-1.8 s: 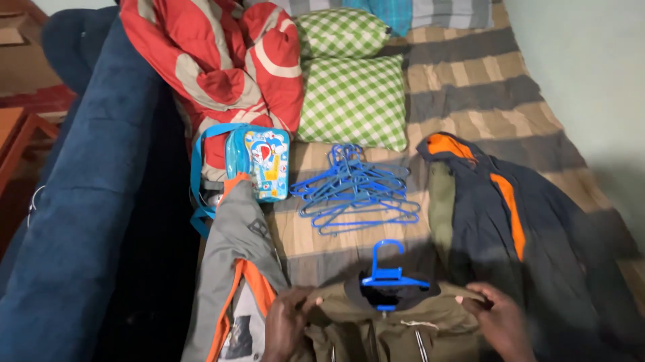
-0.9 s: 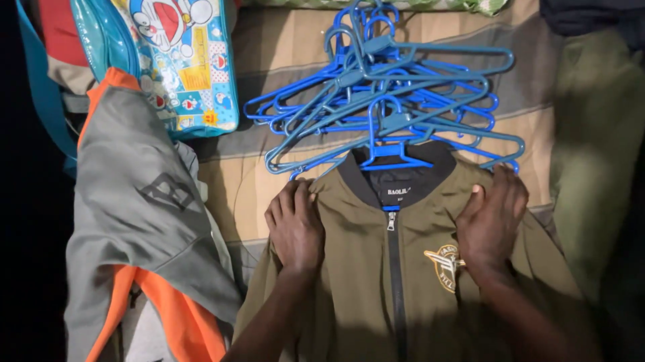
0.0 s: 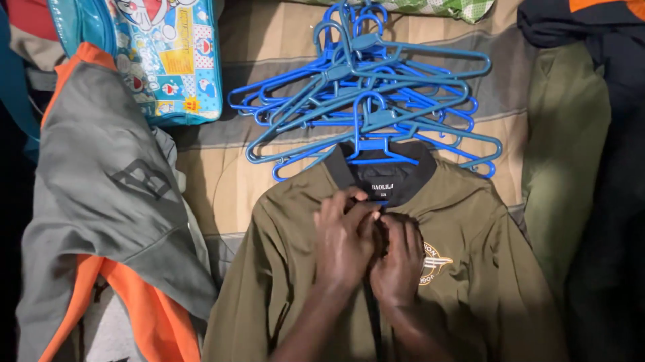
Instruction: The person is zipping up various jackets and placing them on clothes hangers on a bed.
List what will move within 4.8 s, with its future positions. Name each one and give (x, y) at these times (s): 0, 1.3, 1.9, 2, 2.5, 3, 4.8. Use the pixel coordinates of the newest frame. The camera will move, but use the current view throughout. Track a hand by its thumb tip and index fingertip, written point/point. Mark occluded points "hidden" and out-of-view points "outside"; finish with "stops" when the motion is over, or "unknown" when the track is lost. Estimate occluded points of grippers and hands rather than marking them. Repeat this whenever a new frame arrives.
olive green bomber jacket: (378, 292) (408, 296) (415, 290) (414, 292) (408, 283) (402, 278) (396, 267)
left hand: (371, 214)/(371, 204) (381, 215)/(380, 206) (384, 210)/(385, 203) (384, 209)/(386, 199) (388, 204)/(385, 196) (387, 204)/(391, 199) (393, 260)/(375, 249)
right hand: (377, 227)/(383, 215) (390, 223)/(391, 235) (395, 216)/(393, 223) (392, 210)/(391, 219) (390, 220)/(393, 231) (390, 215)/(382, 226) (389, 309)/(390, 321)

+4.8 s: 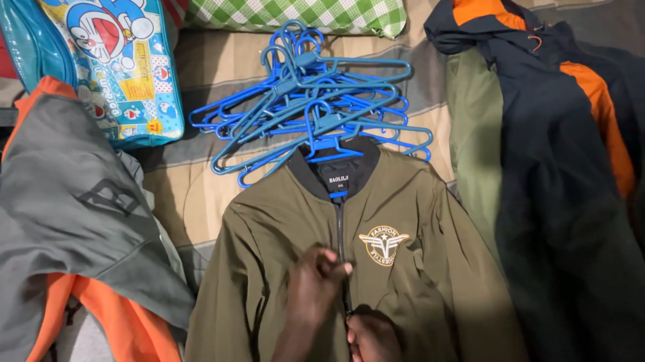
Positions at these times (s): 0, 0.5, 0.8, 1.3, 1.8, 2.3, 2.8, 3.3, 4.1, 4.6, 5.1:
olive green bomber jacket: (353, 277) (353, 284) (360, 263) (381, 237) (383, 252) (381, 229) (376, 225) (364, 243) (348, 316) (348, 316) (346, 288)
left hand: (347, 269)/(331, 260) (348, 301)/(329, 303) (361, 272)/(341, 270) (423, 351)/(401, 358) outside outside outside outside outside (311, 328)/(317, 325) (317, 215)/(317, 196)

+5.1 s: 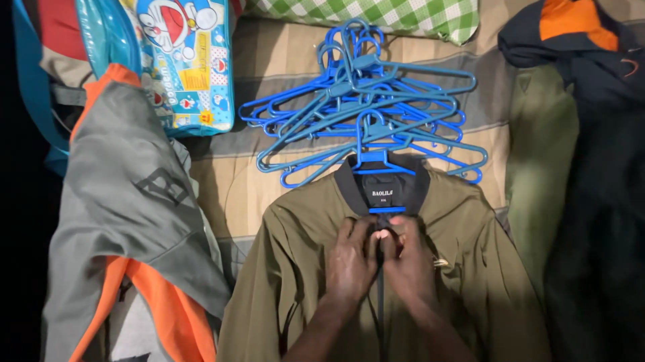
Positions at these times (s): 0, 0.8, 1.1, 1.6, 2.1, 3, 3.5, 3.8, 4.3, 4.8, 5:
olive green bomber jacket: (381, 292) (388, 251) (387, 254) (381, 273) (385, 277) (393, 260) (390, 251) (382, 242) (381, 260) (407, 321) outside
bright blue plastic hanger: (375, 161) (375, 161) (375, 161) (389, 187) (422, 214) (374, 119) (422, 217) stops
left hand: (374, 236)/(374, 218) (320, 209)/(307, 206) (332, 204)/(310, 195) (293, 217)/(291, 193) (279, 225)/(273, 204) (314, 236)/(295, 195) (313, 230)/(297, 192) (310, 223)/(290, 186) (321, 253)/(311, 223) outside outside
right hand: (385, 234)/(394, 220) (460, 225)/(456, 206) (398, 211)/(403, 189) (387, 195)/(405, 159) (426, 219)/(427, 197) (367, 101)/(374, 104) (406, 182)/(448, 163) (431, 218)/(435, 213) unknown

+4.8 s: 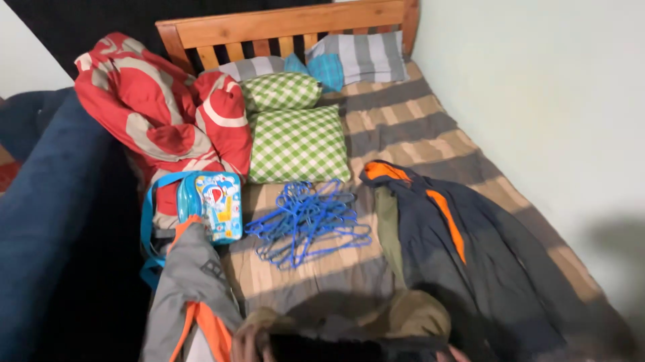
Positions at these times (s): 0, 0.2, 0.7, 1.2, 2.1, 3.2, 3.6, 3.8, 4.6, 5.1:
olive green bomber jacket: (348, 332) (362, 352) outside outside outside outside outside outside outside (444, 320)
left hand: (262, 323)/(266, 314) (246, 342)/(249, 342) outside outside outside outside outside outside outside outside/(492, 359)
right hand: (444, 347)/(444, 339) (463, 355)/(457, 348) outside outside outside outside outside outside outside outside

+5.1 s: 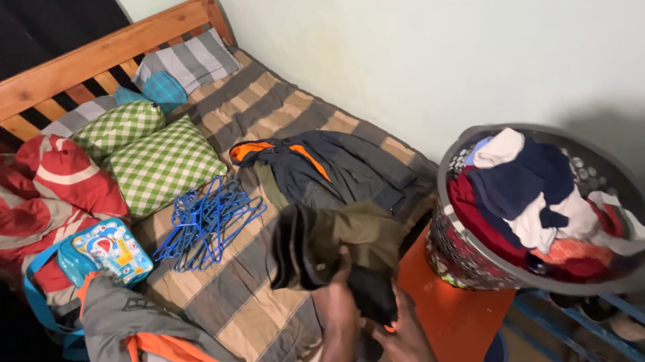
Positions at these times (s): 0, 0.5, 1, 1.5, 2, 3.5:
olive green bomber jacket: (341, 251) (355, 203) (328, 197) stops
left hand: (345, 251)/(331, 242) (326, 155)/(306, 149) (281, 207)/(295, 212) (300, 216)/(328, 208) (387, 298)/(431, 296) outside
right hand: (368, 323)/(393, 281) (383, 227)/(399, 224) (378, 233)/(365, 238) (419, 257)/(400, 243) outside unknown

